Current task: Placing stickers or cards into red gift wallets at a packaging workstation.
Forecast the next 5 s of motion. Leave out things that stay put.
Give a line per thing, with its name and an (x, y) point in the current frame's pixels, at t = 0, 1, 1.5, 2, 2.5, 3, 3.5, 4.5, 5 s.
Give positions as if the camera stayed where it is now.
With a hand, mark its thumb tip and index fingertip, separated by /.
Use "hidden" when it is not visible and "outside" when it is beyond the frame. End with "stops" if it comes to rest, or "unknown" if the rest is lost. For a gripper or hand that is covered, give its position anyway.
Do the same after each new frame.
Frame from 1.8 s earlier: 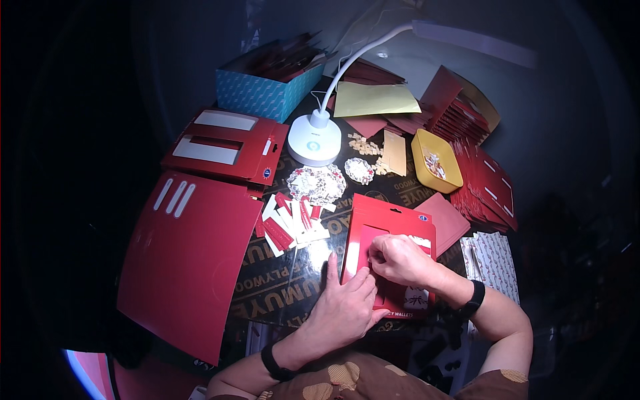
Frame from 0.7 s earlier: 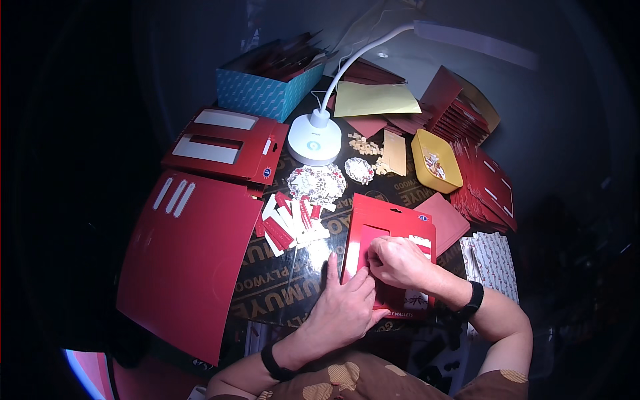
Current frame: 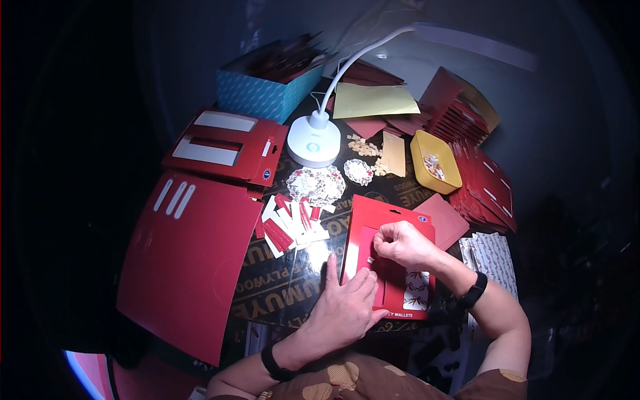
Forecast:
left hand: (382, 313)/(372, 285) (367, 307)/(365, 284) (366, 306)/(363, 282) (364, 312)/(362, 287) (369, 307)/(367, 282) stops
right hand: (377, 249)/(378, 251) (364, 239)/(369, 238) (435, 160)/(433, 163) (431, 163)/(429, 160) (419, 162)/(421, 145) (342, 218)/(336, 214) (355, 194)/(351, 193) (349, 191)/(351, 169) (347, 193)/(351, 168)

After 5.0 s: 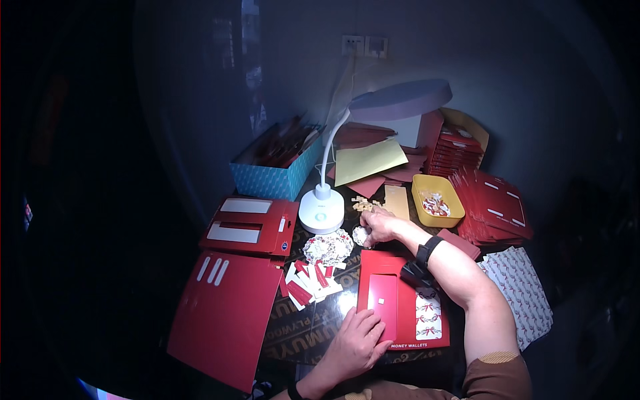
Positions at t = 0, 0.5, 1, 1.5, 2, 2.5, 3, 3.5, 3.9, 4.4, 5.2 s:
white paper wreath cutout with red bow: hidden hidden hidden hidden (329, 253) (328, 248) (334, 240) (333, 229) (341, 227) (335, 228) (381, 304)
white paper wreath cutout with red bow: hidden hidden hidden hidden hidden hidden (332, 246) (332, 236) (340, 294) stops
left hand: (388, 343)/(384, 326) (389, 343)/(385, 326) (391, 341)/(385, 324) (391, 344)/(385, 325) (391, 343)/(385, 326) (391, 343)/(385, 326) (391, 341)/(384, 324) (388, 339)/(385, 324) (357, 312)/(358, 303) (339, 313)/(332, 301) (361, 300)/(364, 300)
right hand: (364, 248)/(364, 224) (368, 246)/(363, 227) (326, 255)/(337, 233) (334, 256)/(339, 233) (336, 262)/(341, 250) (333, 253)/(333, 232) (331, 222)/(333, 218) (338, 215)/(337, 212) (346, 213)/(347, 211) (346, 215)/(346, 220) (396, 281)/(389, 280)

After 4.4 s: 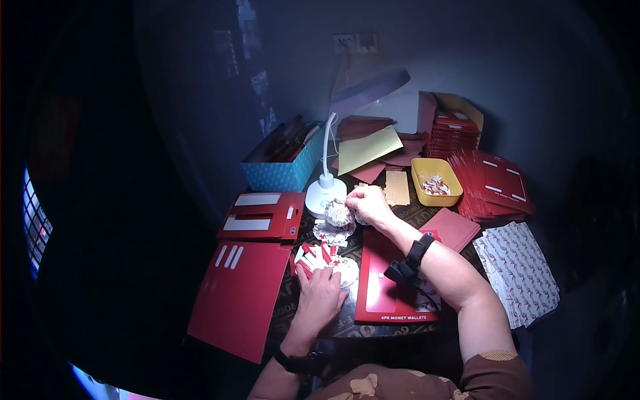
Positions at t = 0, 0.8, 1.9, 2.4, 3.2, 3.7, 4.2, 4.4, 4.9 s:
white paper wreath cutout with red bow: (339, 213) (380, 278) (386, 291) (347, 270) (375, 272) (380, 286) (367, 273) (371, 272) (375, 276)
left hand: (345, 291)/(338, 280) (361, 275)/(365, 275) (375, 312)/(383, 304) (337, 285)/(340, 279) (364, 289)/(369, 282) (363, 300)/(372, 292) (357, 287)/(360, 286) (360, 285)/(363, 286) (366, 290)/(368, 289)
right hand: (348, 201)/(349, 206) (391, 255)/(386, 254) (400, 297)/(397, 309) (417, 291)/(419, 270) (403, 318)/(399, 299) (395, 325)/(390, 296) (396, 336)/(393, 308) stops

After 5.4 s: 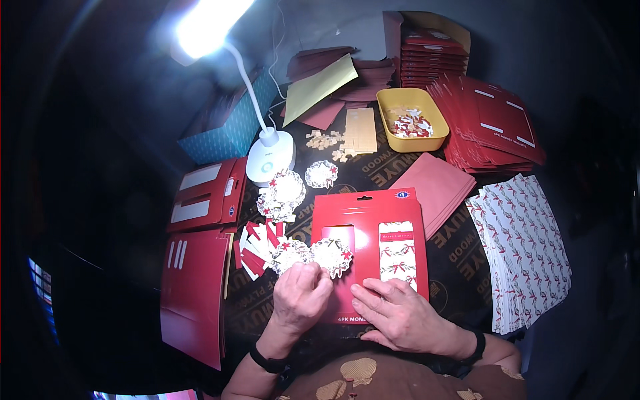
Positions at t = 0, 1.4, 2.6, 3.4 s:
left hand: (320, 277)/(324, 276) (328, 280)/(330, 281) (336, 289)/(331, 290) (337, 283)/(333, 285)

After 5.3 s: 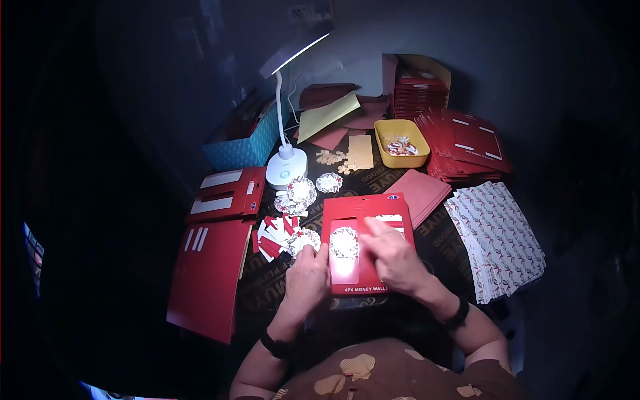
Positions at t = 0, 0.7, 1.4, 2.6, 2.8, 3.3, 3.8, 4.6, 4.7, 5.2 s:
red money wallet box with two windows: (367, 245) (367, 234) (378, 213) (368, 222) (367, 214) (370, 225) (395, 210) (395, 225) stops
white paper wreath cutout with red bow: (344, 243) (341, 236) (350, 221) (342, 233) (339, 232) (343, 246) (362, 229) (360, 246) stops
left hand: (326, 263)/(325, 247) (319, 245)/(316, 254) (327, 229)/(333, 220) (337, 238)/(335, 221) (326, 230)/(329, 213) (318, 226)/(315, 205) (338, 202)/(318, 188) (325, 222)/(316, 213) (321, 221)/(315, 218) (327, 222)/(317, 220)
right hand: (376, 251)/(364, 233) (404, 244)/(416, 221) (418, 228)/(419, 212) (403, 227)/(406, 212) (406, 224)/(412, 208) (423, 218)/(422, 202) (446, 202)/(452, 188) (444, 230)/(469, 212) (443, 231)/(466, 215) (453, 219)/(464, 213)

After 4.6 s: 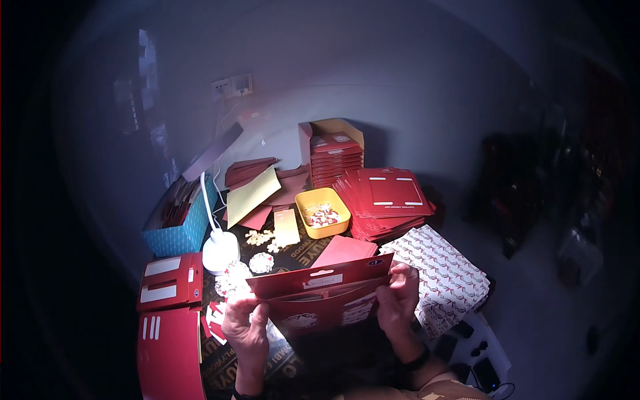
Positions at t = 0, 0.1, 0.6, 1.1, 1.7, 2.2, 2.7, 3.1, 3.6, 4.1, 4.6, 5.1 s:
left hand: (263, 306)/(253, 299) (259, 306)/(253, 304) (264, 307)/(255, 306) (269, 292)/(263, 299) (264, 279)/(262, 288) (266, 287)/(265, 286) (273, 291)/(270, 282) (274, 294)/(268, 283) (273, 295)/(266, 282) (286, 302)/(276, 286) (282, 302)/(272, 290) (277, 297)/(268, 285)
right hand: (374, 290)/(393, 270) (373, 291)/(391, 273) (378, 280)/(387, 273) (376, 267)/(384, 267) (357, 270)/(367, 257) (323, 286)/(319, 272) (325, 271)/(326, 269) (325, 270)/(324, 269) (311, 276)/(307, 273) (305, 285)/(301, 280) (310, 282)/(308, 279) (337, 275)/(338, 273)

